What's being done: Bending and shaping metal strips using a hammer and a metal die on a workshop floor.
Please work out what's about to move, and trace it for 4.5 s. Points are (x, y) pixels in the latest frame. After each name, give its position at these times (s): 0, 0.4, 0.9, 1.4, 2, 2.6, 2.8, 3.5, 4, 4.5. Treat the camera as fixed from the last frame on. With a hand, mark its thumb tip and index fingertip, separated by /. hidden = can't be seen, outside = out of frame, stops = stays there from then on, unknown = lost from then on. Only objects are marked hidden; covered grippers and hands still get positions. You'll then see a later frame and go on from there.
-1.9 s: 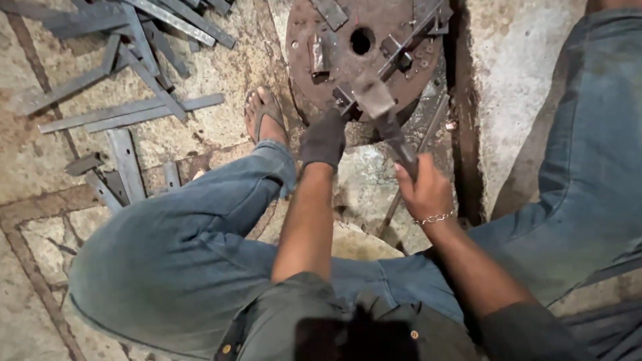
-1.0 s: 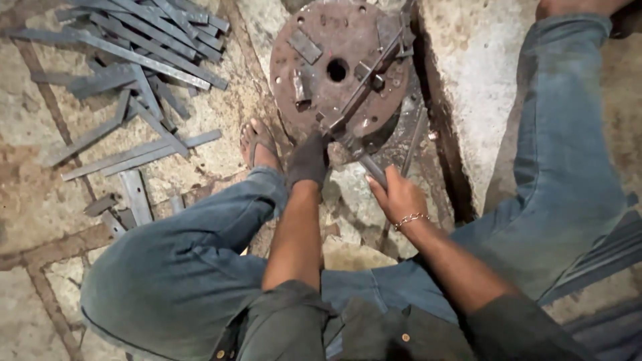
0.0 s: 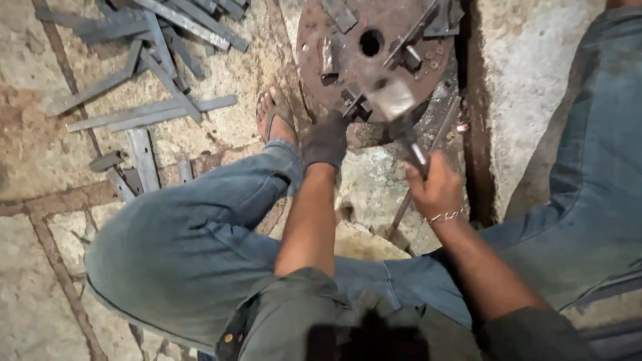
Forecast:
metal-handled hammer: (406, 135) (388, 138) (404, 121) (411, 118) (396, 127) (409, 118) (404, 119) (404, 122) (407, 116) (476, 89)
long blue-gray metal strip: (394, 56) (399, 61) (395, 58) (396, 51) (394, 53) (399, 50) (397, 54) (399, 47) (403, 46) (391, 47)
left hand: (341, 119)/(340, 117) (344, 128)/(335, 129) (341, 128)/(332, 130) (342, 114)/(337, 115) (341, 115)/(335, 115) (343, 118)/(336, 119) (340, 125)/(329, 127) (346, 107)/(340, 109) (353, 99)/(346, 102) (350, 113)/(339, 118)
right hand: (404, 162)/(423, 162) (393, 165)/(413, 165) (404, 157)/(421, 158) (409, 152)/(426, 156) (397, 155)/(415, 151) (405, 144)/(424, 145) (403, 150)/(423, 151) (401, 145)/(420, 142) (405, 142)/(422, 142) (452, 126)/(472, 132)

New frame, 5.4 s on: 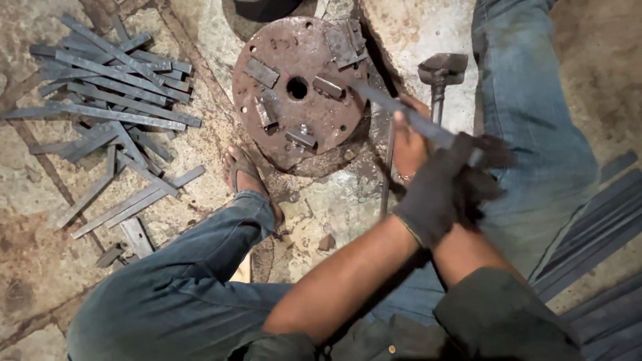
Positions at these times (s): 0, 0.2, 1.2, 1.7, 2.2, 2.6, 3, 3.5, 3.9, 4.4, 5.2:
long blue-gray metal strip: (421, 124) (481, 106) (436, 150) (423, 140) (416, 140) (417, 137) (416, 135) (417, 129) (418, 132) (419, 133) (448, 141)
thin rusty straight bar: (387, 168) (387, 168) (393, 173) (395, 134) (403, 138) (404, 138) (404, 138) (406, 134) (407, 135) (407, 136) (397, 141)
left hand: (460, 137)/(475, 138) (516, 120)/(542, 136) (396, 181)/(385, 176) (399, 117)/(392, 107) (399, 106)/(400, 96) (400, 108)/(398, 99) (400, 110)/(404, 102) (400, 110)/(400, 101) (401, 110)/(398, 97) (404, 112)/(400, 98) (390, 105)/(390, 102)
right hand: (397, 116)/(403, 100) (466, 100)/(493, 88) (443, 124)/(436, 111) (424, 122)/(427, 107) (415, 122)/(416, 107) (416, 121)/(417, 106) (417, 122)/(418, 104) (418, 122)/(417, 103) (419, 123)/(416, 105) (419, 122)/(418, 104) (460, 117)/(441, 108)

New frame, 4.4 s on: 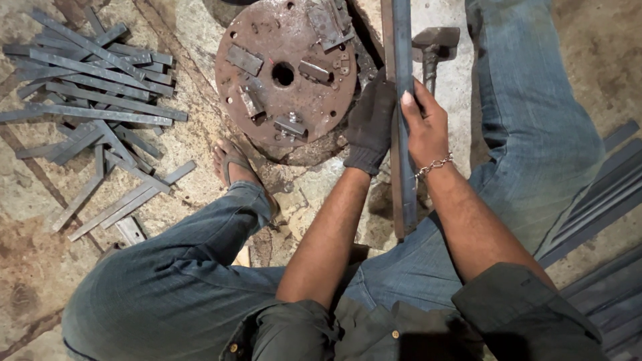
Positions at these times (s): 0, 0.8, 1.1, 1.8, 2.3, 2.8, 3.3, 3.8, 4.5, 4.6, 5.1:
long blue-gray metal strip: (405, 108) (434, 115) (405, 116) (408, 112) (402, 108) (417, 108) (402, 106) stops
thin rusty straight bar: (393, 112) (385, 119) (387, 118) (390, 120) (388, 119) (368, 120) (372, 119) (377, 117) (380, 117) stops
left hand: (388, 85)/(385, 72) (374, 79)/(375, 77) (381, 80)/(378, 73) (394, 85)/(387, 73) (382, 86)/(383, 78) (366, 81)/(369, 79) (377, 81)/(374, 74) (383, 84)/(383, 75) stops
right hand: (405, 96)/(403, 78) (446, 88)/(427, 80) (406, 100)/(411, 77) (408, 93)/(416, 71) (396, 105)/(402, 79) (419, 93)/(406, 89) (405, 89)/(407, 105) (404, 88)/(405, 105) stops

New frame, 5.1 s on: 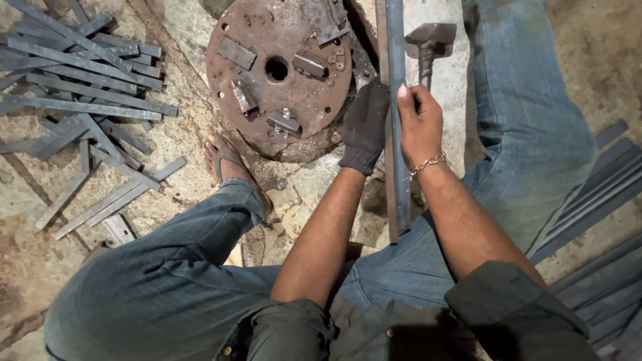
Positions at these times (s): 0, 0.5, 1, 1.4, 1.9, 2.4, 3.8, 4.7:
metal-handled hammer: (425, 70) (425, 70) (425, 70) (425, 70) (404, 80) (370, 99) (305, 153) (309, 154)
long blue-gray metal strip: (398, 108) (394, 83) (328, 149) (337, 91) (307, 85) (309, 80) (301, 91) (303, 87)
thin rusty straight bar: (387, 116) (347, 141) (336, 191) (234, 183) stops
left hand: (381, 86)/(377, 77) (366, 126)/(359, 130) (369, 163)/(366, 155) (318, 146)/(317, 135) (279, 141)/(272, 140) (281, 133)/(274, 133) (276, 154)/(273, 157) (279, 152)/(276, 155)
right hand: (401, 90)/(401, 103) (388, 104)/(396, 102) (338, 157)/(325, 146) (323, 117)/(314, 114) (384, 97)/(402, 72) (376, 121)/(388, 121) (324, 167)/(342, 162) (325, 166)/(342, 159)

